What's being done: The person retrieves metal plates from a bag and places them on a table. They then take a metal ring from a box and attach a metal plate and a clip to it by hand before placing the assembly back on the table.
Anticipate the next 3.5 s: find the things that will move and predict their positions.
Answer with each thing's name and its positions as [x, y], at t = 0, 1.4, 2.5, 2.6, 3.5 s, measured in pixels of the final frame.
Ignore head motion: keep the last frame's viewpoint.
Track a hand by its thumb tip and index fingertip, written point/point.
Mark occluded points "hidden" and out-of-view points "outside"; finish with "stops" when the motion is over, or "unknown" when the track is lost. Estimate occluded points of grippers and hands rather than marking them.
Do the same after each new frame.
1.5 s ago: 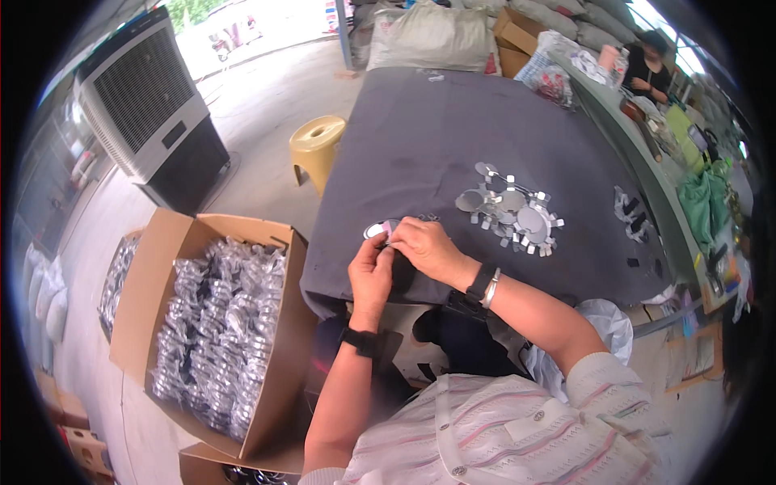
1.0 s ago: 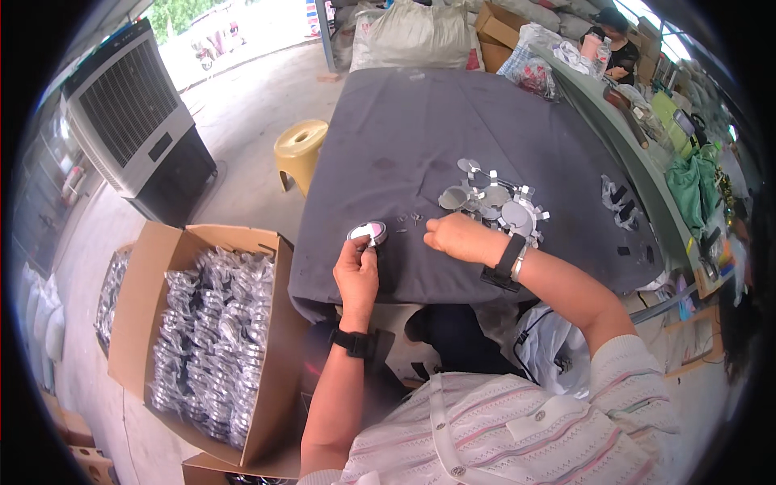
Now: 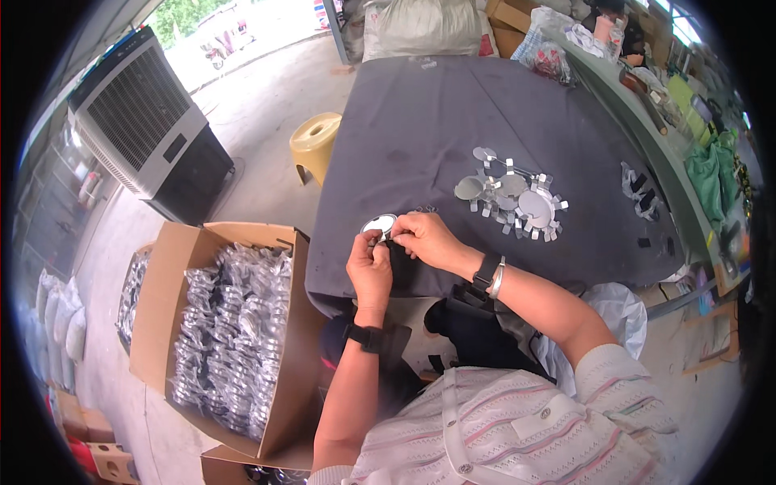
black metal ring with shiny lid: [381, 227] [400, 223] [392, 230] [383, 232] [378, 244]
small black plastic piece: [644, 242] [644, 242] [643, 231] [629, 207] [385, 240]
left hand: [379, 247]/[379, 235] [355, 245]/[360, 237] [342, 249]/[341, 246] [344, 250]/[346, 250] [373, 251]/[372, 252]
right hand: [398, 237]/[397, 238] [369, 246]/[369, 226] [638, 232]/[643, 231] [623, 210]/[625, 209] [388, 246]/[387, 234]

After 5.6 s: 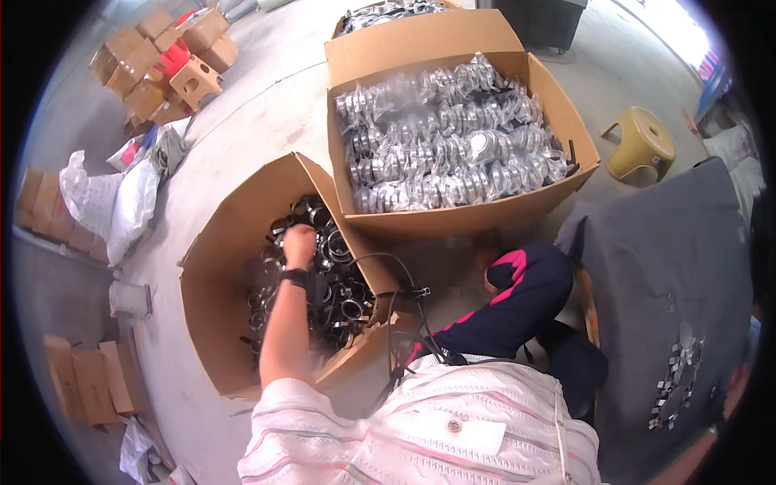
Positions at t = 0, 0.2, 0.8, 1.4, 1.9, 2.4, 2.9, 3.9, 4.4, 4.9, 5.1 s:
black metal ring with handle: hidden hidden [292, 211] [663, 265] [663, 252] [661, 263] [658, 270] [664, 267] [659, 266] stops
round metal plate with tab: hidden hidden hidden hidden hidden hidden [685, 332] [652, 355] [688, 302] [662, 260] [661, 260]
left hand: [309, 230]/[311, 229] [343, 248]/[340, 242] [298, 221]/[298, 223] [649, 279]/[656, 267] [647, 279]/[660, 245] [656, 282]/[663, 254] [651, 289]/[662, 266] [655, 272]/[660, 264] [646, 289]/[661, 241] [647, 290]/[660, 249] [644, 290]/[658, 258]

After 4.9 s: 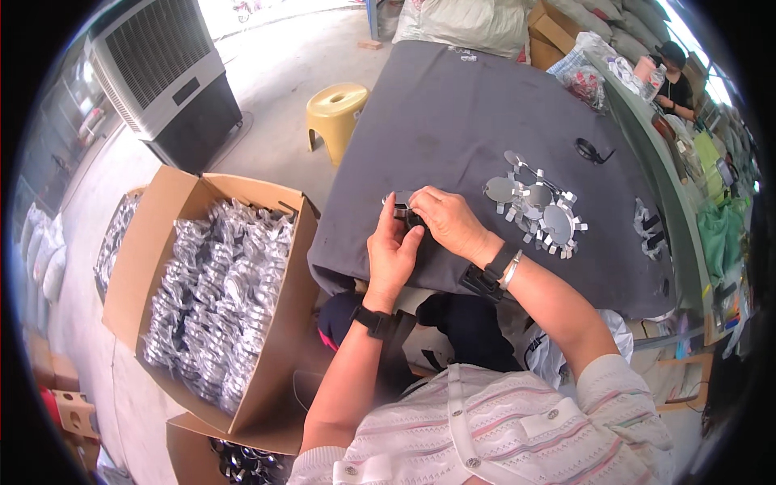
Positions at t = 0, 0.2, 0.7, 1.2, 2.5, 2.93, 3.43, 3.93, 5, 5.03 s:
left hand: [419, 229]/[392, 194] [419, 231]/[401, 199] [405, 223]/[402, 206] [396, 217]/[401, 207] [397, 219]/[402, 210] [398, 221]/[401, 210] stops
right hand: [420, 211]/[418, 205] [423, 214]/[420, 208] [432, 198]/[430, 195] [484, 204]/[485, 202] [456, 202]/[456, 197] [454, 205]/[457, 204] [419, 217]/[422, 212] [417, 209]/[419, 208] [458, 211]/[458, 206] [458, 212]/[458, 207]

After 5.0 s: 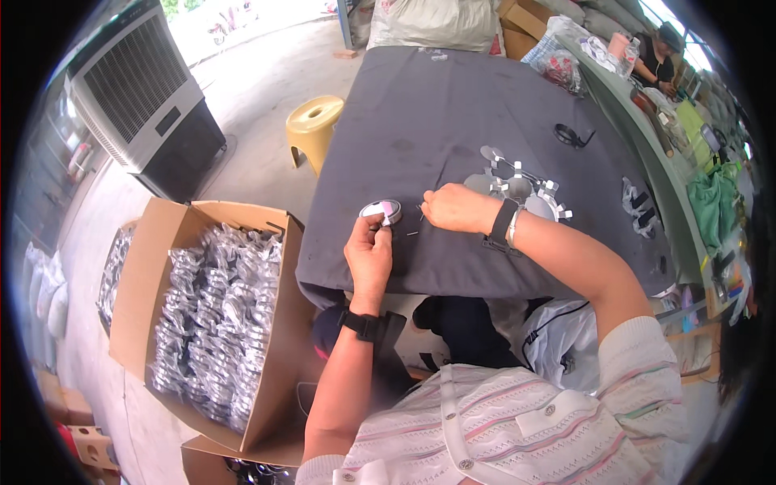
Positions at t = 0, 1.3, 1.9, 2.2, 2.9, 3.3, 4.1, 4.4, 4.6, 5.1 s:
small black plastic piece: hidden [407, 205] hidden hidden [418, 218] [393, 229] hidden hidden hidden [397, 226]
black metal ring with handle: [381, 213] [378, 214] [385, 214] [383, 216] [391, 226] [385, 228] [372, 235] [386, 224] [398, 225] [386, 235]
round metal plate with tab: [381, 210] [377, 210] [384, 211] [383, 212] [389, 220] [382, 220] [386, 219] [387, 219] [398, 219] [398, 219]
left hand: [384, 230]/[383, 220] [377, 231]/[378, 221] [377, 228]/[380, 218] [374, 229]/[368, 219] [371, 231]/[368, 235] [374, 231]/[371, 234] [381, 236]/[370, 236] [369, 237]/[361, 235] [381, 236]/[373, 234] [385, 248]/[381, 233]
right hand: [438, 214]/[438, 209] [394, 217]/[391, 210] [389, 226]/[406, 202] [424, 217]/[419, 209] [429, 237]/[432, 234] [396, 235]/[395, 226] [381, 231]/[378, 220] [421, 227]/[415, 225] [436, 227]/[432, 223] [395, 228]/[397, 217]

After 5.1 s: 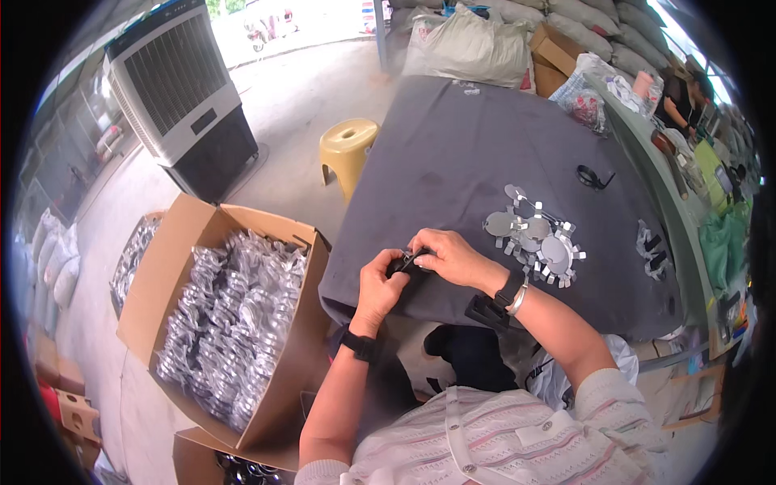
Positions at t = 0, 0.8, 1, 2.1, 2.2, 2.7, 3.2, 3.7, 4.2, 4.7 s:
small black plastic piece: [418, 255] [414, 245] [461, 245] [428, 254] [418, 252] [416, 250] [411, 245] hidden hidden hidden
black metal ring with handle: [407, 262] [435, 263] [421, 254] [406, 256] [402, 257] [428, 266] [435, 271] [409, 252] hidden hidden
left hand: [405, 274]/[402, 260] [408, 262]/[400, 254] [407, 257]/[398, 252] [393, 258]/[399, 255] [393, 259]/[399, 256] [403, 268]/[403, 260] [400, 264]/[397, 257] [399, 261]/[396, 258] [244, 308]/[237, 294] [260, 474]/[258, 471]
right hand: [417, 256]/[420, 246] [418, 244]/[421, 242] [452, 245]/[453, 245] [422, 263]/[424, 256] [414, 258]/[415, 252] [412, 259]/[410, 252] [406, 255]/[407, 250] [456, 258]/[454, 257] [601, 157]/[597, 144] [566, 147]/[563, 148]

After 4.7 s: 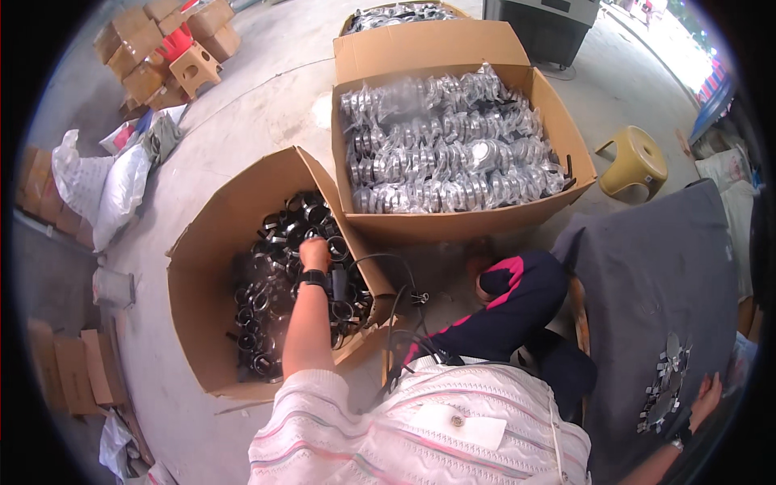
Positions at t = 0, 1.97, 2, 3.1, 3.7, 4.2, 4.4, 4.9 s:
black metal ring with handle: hidden [616, 280] [618, 287] [650, 280] stops
round metal plate with tab: hidden hidden hidden hidden [676, 288] [655, 273] stops
left hand: [325, 242]/[326, 238] [638, 269]/[637, 273] [639, 281]/[638, 285] [639, 296]/[651, 272] [637, 303]/[653, 257] [639, 306]/[654, 272] [639, 307]/[654, 275] [642, 309]/[657, 282]
right hand: [717, 380]/[715, 377] [641, 325]/[644, 302] [638, 335]/[639, 314] [674, 375]/[674, 373] [679, 313]/[683, 312] [652, 305]/[659, 298] stops

